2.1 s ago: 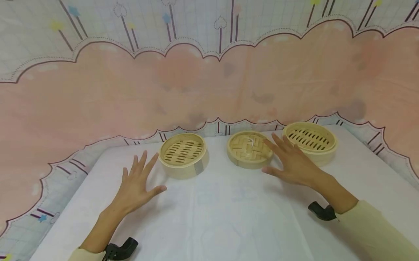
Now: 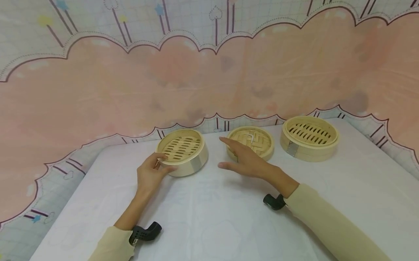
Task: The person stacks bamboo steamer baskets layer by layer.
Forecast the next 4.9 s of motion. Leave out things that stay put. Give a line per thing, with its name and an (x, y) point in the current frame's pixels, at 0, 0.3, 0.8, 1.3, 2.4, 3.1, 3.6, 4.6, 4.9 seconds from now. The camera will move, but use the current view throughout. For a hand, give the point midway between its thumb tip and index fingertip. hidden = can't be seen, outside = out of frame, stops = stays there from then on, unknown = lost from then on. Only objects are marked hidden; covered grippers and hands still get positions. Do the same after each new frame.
bamboo steamer basket: (183, 152) (186, 152) (196, 158) (199, 162) (207, 174) stops
left hand: (167, 163) (168, 163) (175, 170) (175, 173) (181, 181) (184, 185) stops
right hand: (215, 151) (213, 148) (213, 153) (216, 162) (227, 178) (229, 182) (228, 181) (230, 171) (240, 160)

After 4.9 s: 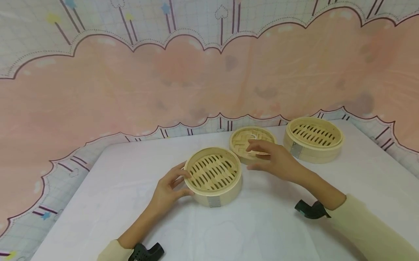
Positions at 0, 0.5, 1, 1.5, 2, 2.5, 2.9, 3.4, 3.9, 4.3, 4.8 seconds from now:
right hand: (243, 160) (269, 139) (294, 128) (316, 127) (322, 132) (320, 140) (322, 142) (322, 144) (321, 147) (320, 148) (318, 146)

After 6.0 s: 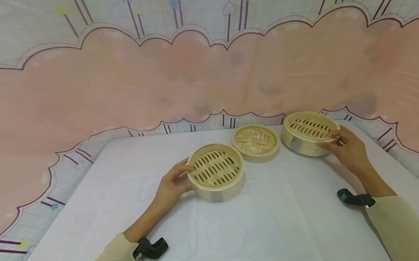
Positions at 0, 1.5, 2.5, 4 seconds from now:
bamboo steamer basket: (311, 133) (273, 126) (256, 139) (246, 144)
right hand: (319, 140) (286, 135) (271, 147) (263, 151)

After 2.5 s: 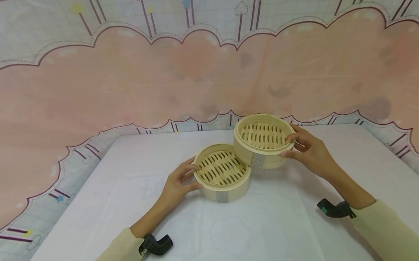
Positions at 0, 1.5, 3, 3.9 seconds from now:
bamboo steamer basket: (264, 141) (253, 145) (237, 148) (232, 151)
right hand: (279, 149) (271, 154) (256, 152) (253, 155)

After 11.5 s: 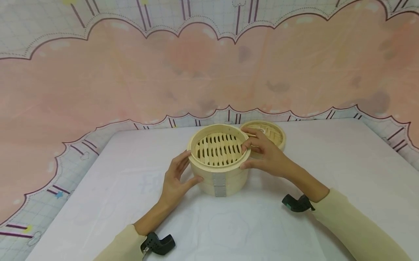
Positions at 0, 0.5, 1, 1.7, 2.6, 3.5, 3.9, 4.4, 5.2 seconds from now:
right hand: (237, 160) (237, 159) (238, 159) (239, 153) (274, 129) (275, 144) (271, 148) (268, 151) (267, 152)

